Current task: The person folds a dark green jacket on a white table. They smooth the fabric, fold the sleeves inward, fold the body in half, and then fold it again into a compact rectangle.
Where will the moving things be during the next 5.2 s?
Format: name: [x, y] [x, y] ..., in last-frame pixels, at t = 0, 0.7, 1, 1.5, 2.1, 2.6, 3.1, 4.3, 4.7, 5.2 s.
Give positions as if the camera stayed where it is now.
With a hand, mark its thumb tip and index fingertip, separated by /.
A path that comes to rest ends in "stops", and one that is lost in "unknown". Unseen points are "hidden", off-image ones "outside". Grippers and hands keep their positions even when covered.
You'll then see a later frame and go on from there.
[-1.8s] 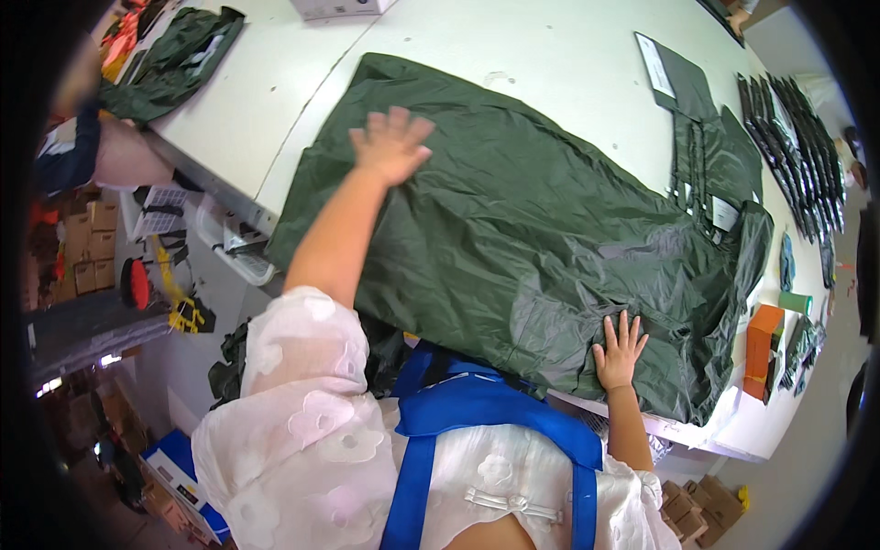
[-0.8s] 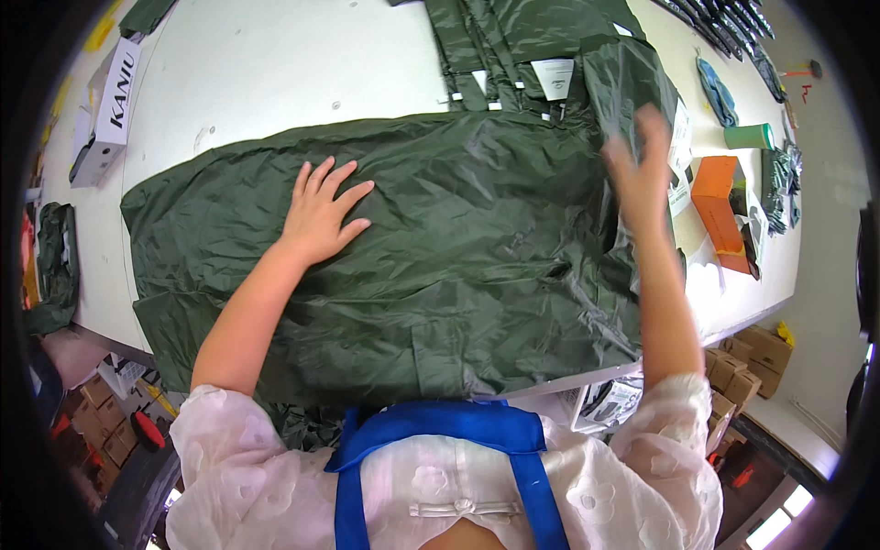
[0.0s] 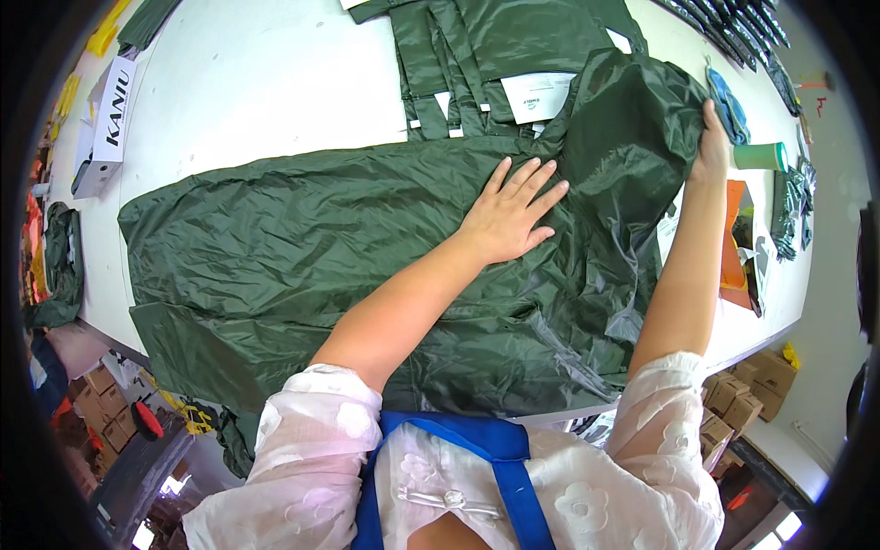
dark green jacket: [399, 261] [407, 266] [423, 283] [423, 284] [399, 289] [304, 323] [252, 365] [288, 313] [304, 292] [313, 283]
left hand: [550, 232]/[564, 184] [487, 352]/[513, 318] [516, 149]/[491, 137] [506, 142]/[478, 137] [489, 125]/[479, 106] [242, 264]/[232, 253] [221, 289]/[208, 263] [183, 231]/[190, 217] [220, 234]/[208, 236] [226, 183]/[223, 185]
right hand: [701, 92]/[678, 81] [613, 281]/[614, 245] [635, 273]/[631, 265] [653, 291]/[653, 274] [639, 291]/[628, 273] [338, 297]/[334, 257] [290, 270]/[286, 246] [400, 196]/[402, 146] [496, 158]/[500, 121] [500, 160]/[500, 127]

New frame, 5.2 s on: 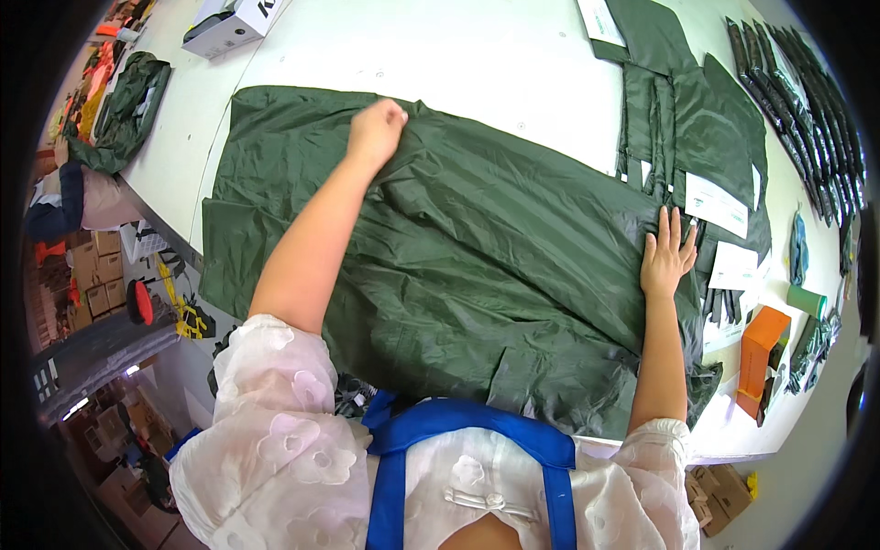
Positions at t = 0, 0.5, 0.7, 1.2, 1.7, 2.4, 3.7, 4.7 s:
dark green jacket: [461, 261] [461, 269] [428, 324] [466, 348] [503, 351] [422, 328] [284, 291] [301, 309]
left hand: [408, 120]/[401, 120] [403, 115]/[412, 105] [330, 225]/[333, 220] [402, 393]/[410, 360] [403, 372]/[422, 347] [417, 370]/[413, 330] [230, 270]/[220, 259] [276, 318]/[268, 305]
right hand: [652, 232]/[664, 208] [687, 244]/[688, 216] [692, 363]/[695, 350] [589, 425]/[591, 416] [700, 355]/[699, 350] [463, 385]/[464, 352] [221, 238]/[204, 239] [278, 237]/[270, 239]

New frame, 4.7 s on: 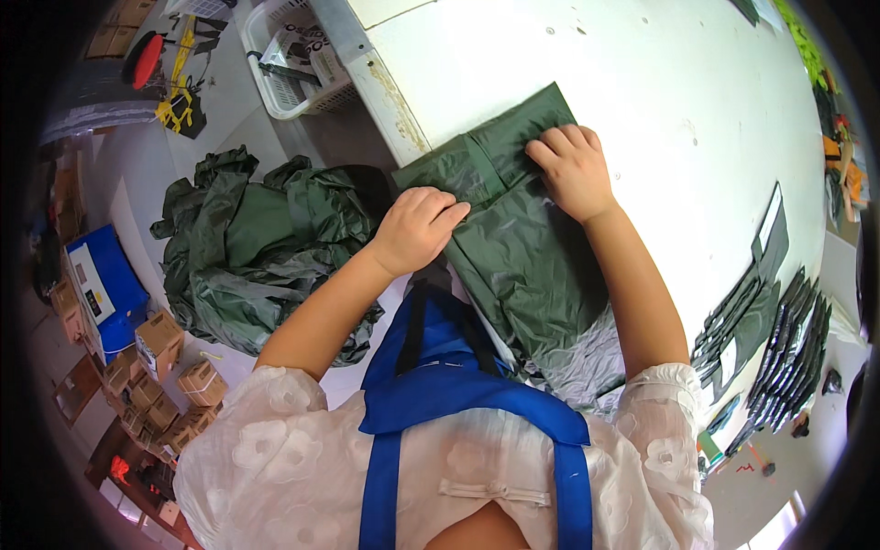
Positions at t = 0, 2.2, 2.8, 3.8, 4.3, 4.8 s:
dark green jacket: [523, 254] [570, 292] [530, 255] [527, 248] stops
red-handled thread snips: hidden [713, 335] [558, 170] [590, 174] [556, 150] [545, 149]
left hand: [453, 226]/[465, 208] [485, 181]/[480, 171] [496, 200]/[495, 190] [519, 160]/[520, 148] [513, 148]/[509, 141] [514, 151]/[514, 143]
right hand: [548, 159]/[537, 150] [711, 361]/[711, 340] [555, 190]/[566, 170] [560, 188]/[568, 174] [559, 165]/[568, 145] [551, 163]/[557, 143]

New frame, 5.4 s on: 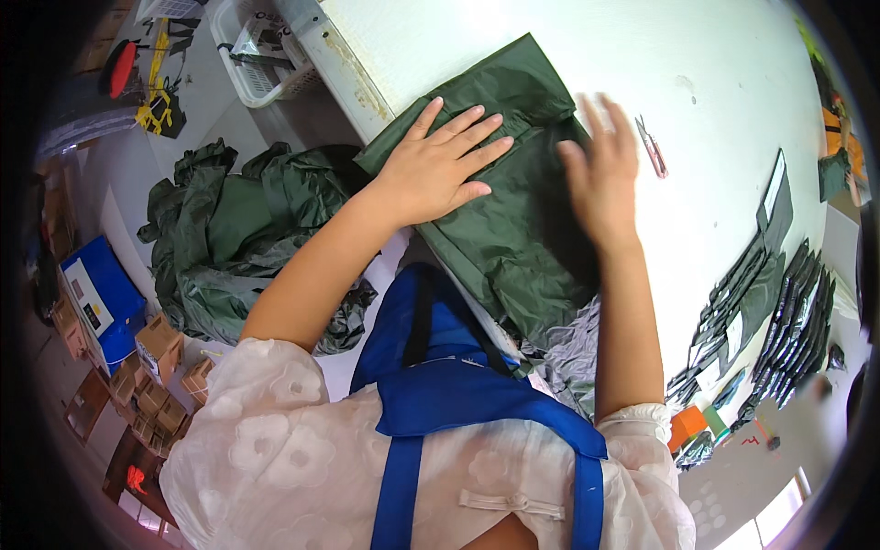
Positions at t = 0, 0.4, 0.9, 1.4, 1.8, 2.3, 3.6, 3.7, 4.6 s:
dark green jacket: [516, 227] [510, 234] [515, 261] [628, 393] [633, 400] [632, 409] [629, 407] [629, 413] [619, 386]
left hand: [485, 189]/[510, 142] [483, 187]/[503, 144] [488, 211]/[500, 172] [594, 360]/[612, 323] [607, 344]/[615, 315] [592, 458]/[618, 428] [630, 436]/[669, 411] [629, 435]/[668, 410] [536, 359]/[606, 344]
right hand: [573, 142]/[596, 102] [470, 103]/[421, 74] [446, 118]/[411, 110] [704, 453]/[717, 444] [631, 471]/[637, 471] [619, 447]/[621, 449] [595, 425]/[630, 415] [605, 449]/[635, 437] [635, 411]/[643, 397]

